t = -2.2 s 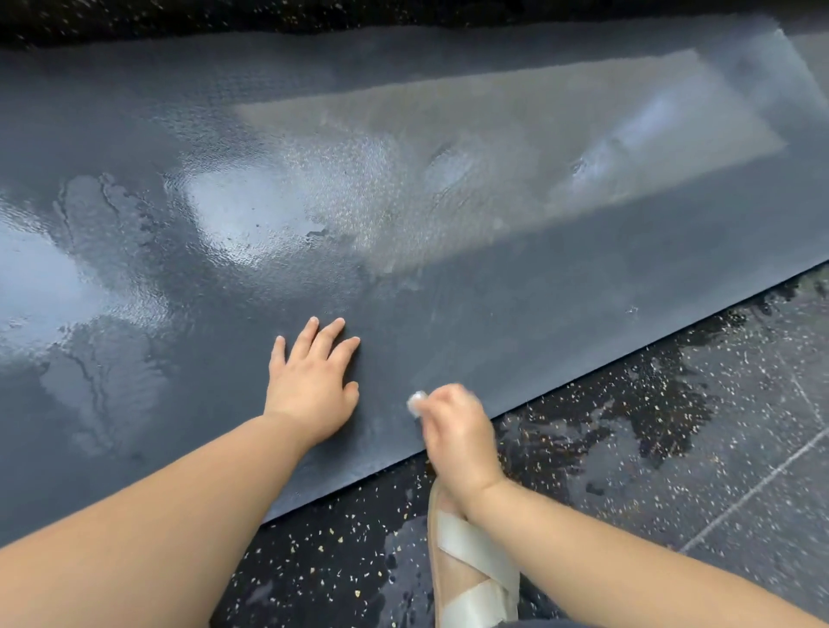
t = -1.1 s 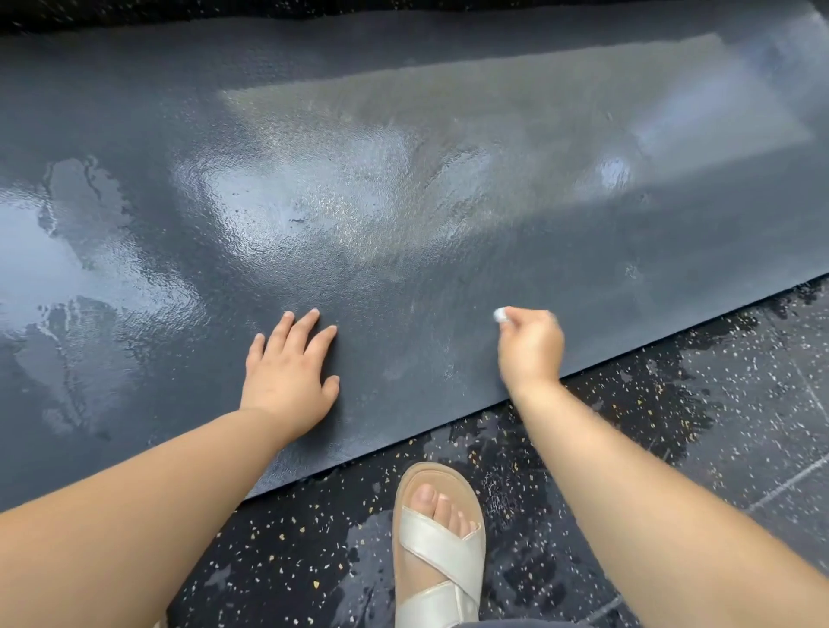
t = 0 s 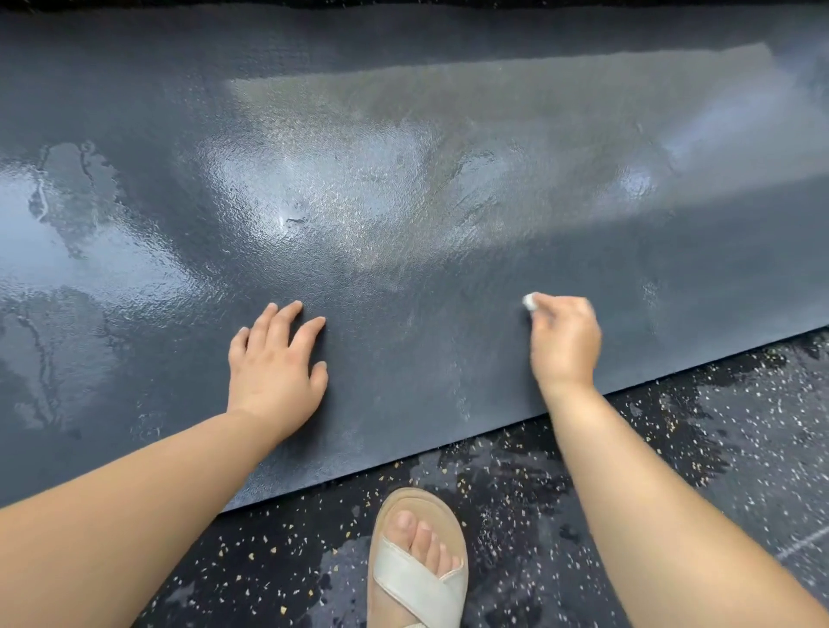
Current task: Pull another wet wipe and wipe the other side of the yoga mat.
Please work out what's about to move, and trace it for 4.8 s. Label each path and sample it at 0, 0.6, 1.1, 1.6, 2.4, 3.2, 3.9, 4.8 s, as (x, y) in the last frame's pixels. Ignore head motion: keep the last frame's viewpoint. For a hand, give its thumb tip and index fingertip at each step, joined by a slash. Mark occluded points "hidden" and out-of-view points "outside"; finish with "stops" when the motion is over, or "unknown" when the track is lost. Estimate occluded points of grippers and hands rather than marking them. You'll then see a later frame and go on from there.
crumpled white wet wipe: (530, 303) (460, 299) (331, 335) (358, 256) (335, 346) (456, 220) (452, 177) (317, 231)
left hand: (322, 355)/(316, 309) (326, 340)/(321, 298) (301, 324)/(291, 279) (292, 295)/(279, 261) (291, 303)/(276, 261) (262, 307)/(250, 271) (271, 264)/(254, 225) (266, 213)/(245, 194)
right hand: (538, 308)/(528, 296) (465, 300)/(456, 291) (347, 341)/(333, 340) (372, 256)/(364, 252) (351, 346)/(337, 348) (464, 217)/(456, 211) (460, 177)/(454, 171) (330, 239)/(317, 241)

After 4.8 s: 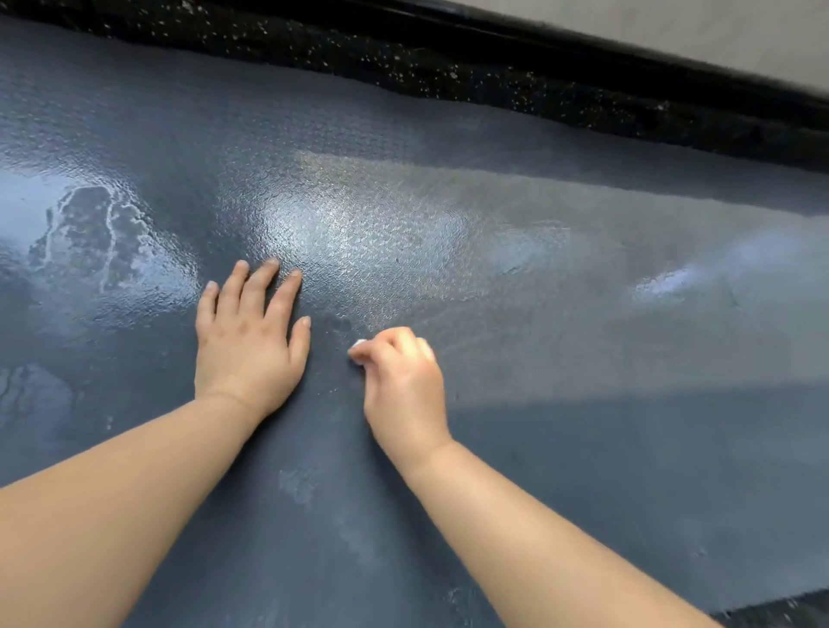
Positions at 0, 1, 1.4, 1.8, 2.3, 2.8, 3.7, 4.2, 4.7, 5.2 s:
crumpled white wet wipe: (359, 346) (502, 212) (411, 254) (477, 229) (324, 239) (393, 178) (427, 100) (259, 120) (305, 182) (342, 192)
left hand: (306, 317)/(286, 280) (303, 314)/(287, 284) (300, 309)/(285, 282) (296, 228)/(280, 194) (298, 225)/(281, 207) (296, 225)/(282, 208) (295, 226)/(282, 211) (295, 227)/(282, 212) (285, 224)/(272, 201) (280, 227)/(281, 198)
right hand: (373, 358)/(356, 358) (520, 216)/(507, 206) (412, 239)/(399, 225) (481, 236)/(478, 223) (335, 239)/(325, 236) (403, 183)/(391, 176) (433, 101)/(429, 94) (271, 118)/(261, 114) (316, 186)/(303, 181) (353, 203)/(341, 200)

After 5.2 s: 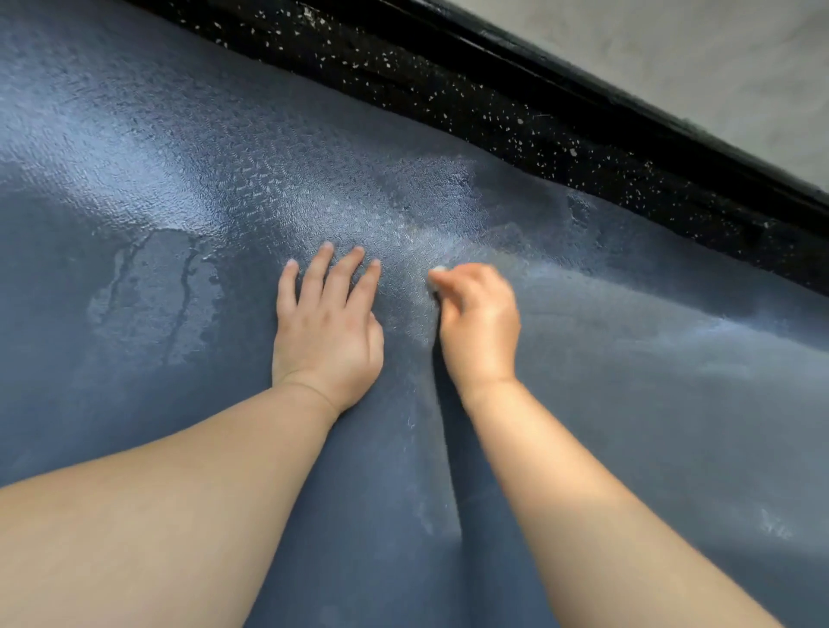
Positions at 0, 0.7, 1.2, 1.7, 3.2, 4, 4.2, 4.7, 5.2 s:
crumpled white wet wipe: (435, 276) (299, 474) (474, 466) (484, 529) (387, 509) outside outside outside outside
left hand: (367, 313)/(368, 267) (358, 314)/(373, 276) (241, 456)/(269, 380) (239, 457)/(267, 381) (219, 449)/(257, 389) (173, 559)/(218, 483) (172, 563)/(212, 506) outside/(203, 568) outside/(205, 601)
right hand: (444, 290)/(432, 284) (307, 477)/(292, 468) (478, 482)/(473, 460) (489, 518)/(482, 507) (398, 538)/(383, 520) outside outside outside outside

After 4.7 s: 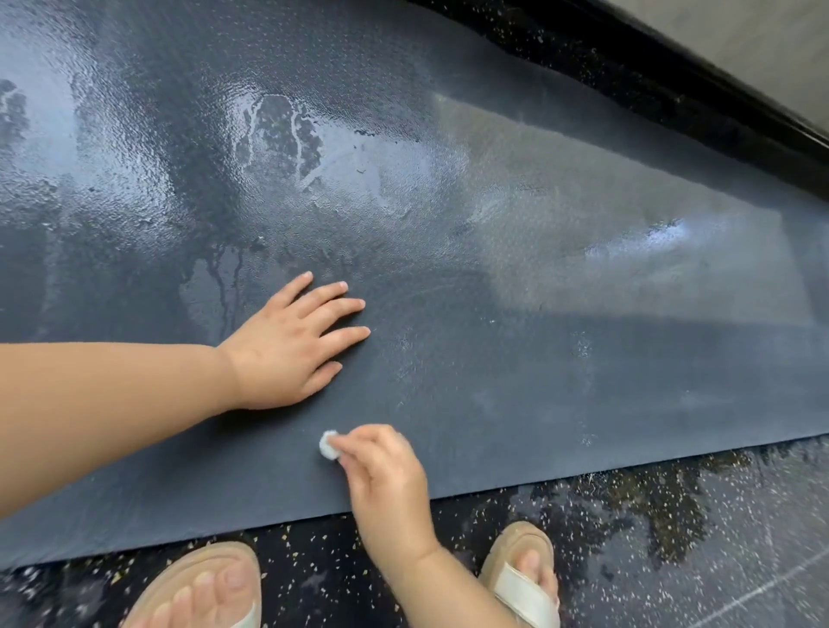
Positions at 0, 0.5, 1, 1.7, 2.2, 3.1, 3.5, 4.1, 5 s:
crumpled white wet wipe: (329, 445) (382, 438) (487, 435) (492, 310) (517, 274) (341, 245) (481, 209) (463, 168) (426, 156)
left hand: (339, 362)/(351, 333) (330, 389)/(359, 350) (333, 385)/(360, 347) (334, 367)/(348, 339) (304, 305)/(307, 281) (293, 246)/(287, 223) (294, 245)/(282, 220) (293, 245)/(281, 219) (301, 154)/(289, 127)
right hand: (341, 443)/(330, 439) (391, 449)/(372, 444) (491, 445)/(481, 427) (501, 320)/(495, 308) (517, 274)/(515, 265) (352, 255)/(333, 244) (487, 192)/(472, 203) (461, 148)/(457, 149) (409, 155)/(417, 158)

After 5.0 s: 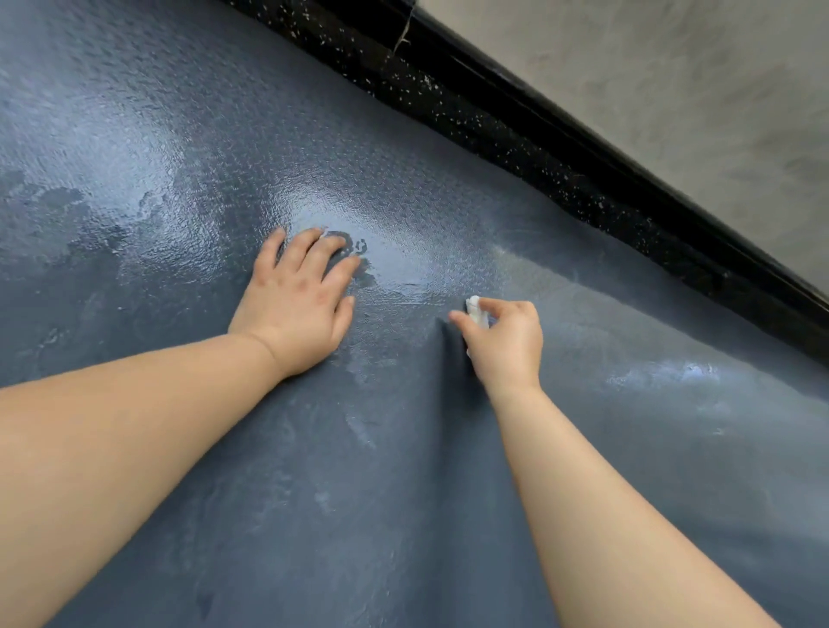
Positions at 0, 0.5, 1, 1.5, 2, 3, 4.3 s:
crumpled white wet wipe: (475, 311) (498, 269) (495, 259) (522, 248) (376, 208) (461, 177) (472, 211)
right hand: (458, 308)/(465, 308) (504, 267)/(499, 263) (502, 245)/(493, 248) (528, 235)/(530, 233) (371, 206)/(373, 189) (467, 159)/(460, 178) (475, 209)/(468, 206)

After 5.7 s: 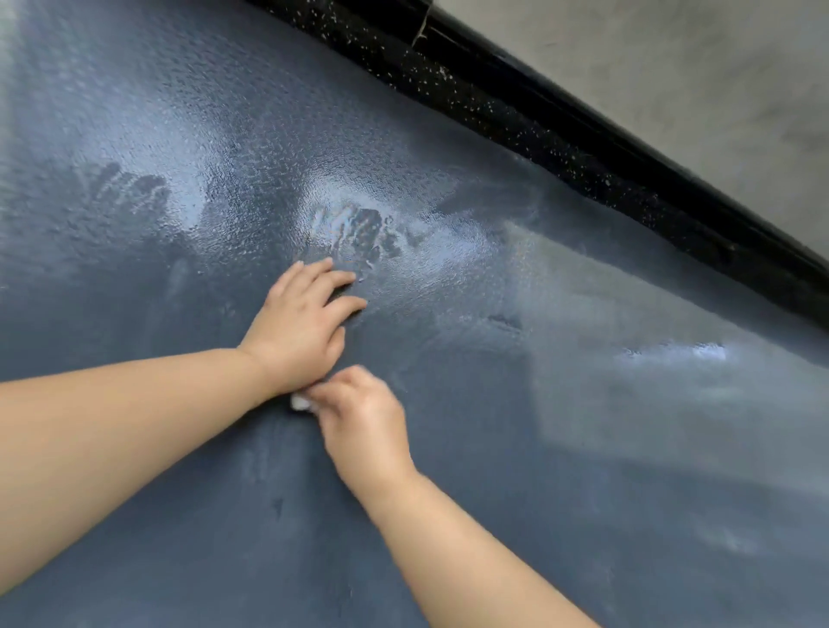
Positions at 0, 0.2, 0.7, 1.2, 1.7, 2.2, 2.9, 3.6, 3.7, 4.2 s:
crumpled white wet wipe: (302, 401) (429, 347) (261, 494) (288, 507) (374, 491) (486, 397) (429, 350) (428, 374) (432, 372) (296, 433)
left hand: (335, 328)/(353, 309) (304, 386)/(304, 362) (275, 408)/(301, 353) (270, 434)/(296, 372) (278, 472)/(315, 405) (283, 460)/(316, 401) (375, 402)/(365, 356) (284, 393)/(307, 339) (292, 396)/(313, 344) (277, 399)/(305, 346)
right hand: (312, 398)/(304, 396) (432, 349)/(430, 338) (286, 492)/(262, 490) (310, 514)/(281, 514) (386, 508)/(364, 494) (494, 403)/(485, 388) (428, 339)/(417, 346) (433, 377)/(429, 367) (418, 370)/(431, 366) (305, 448)/(288, 442)

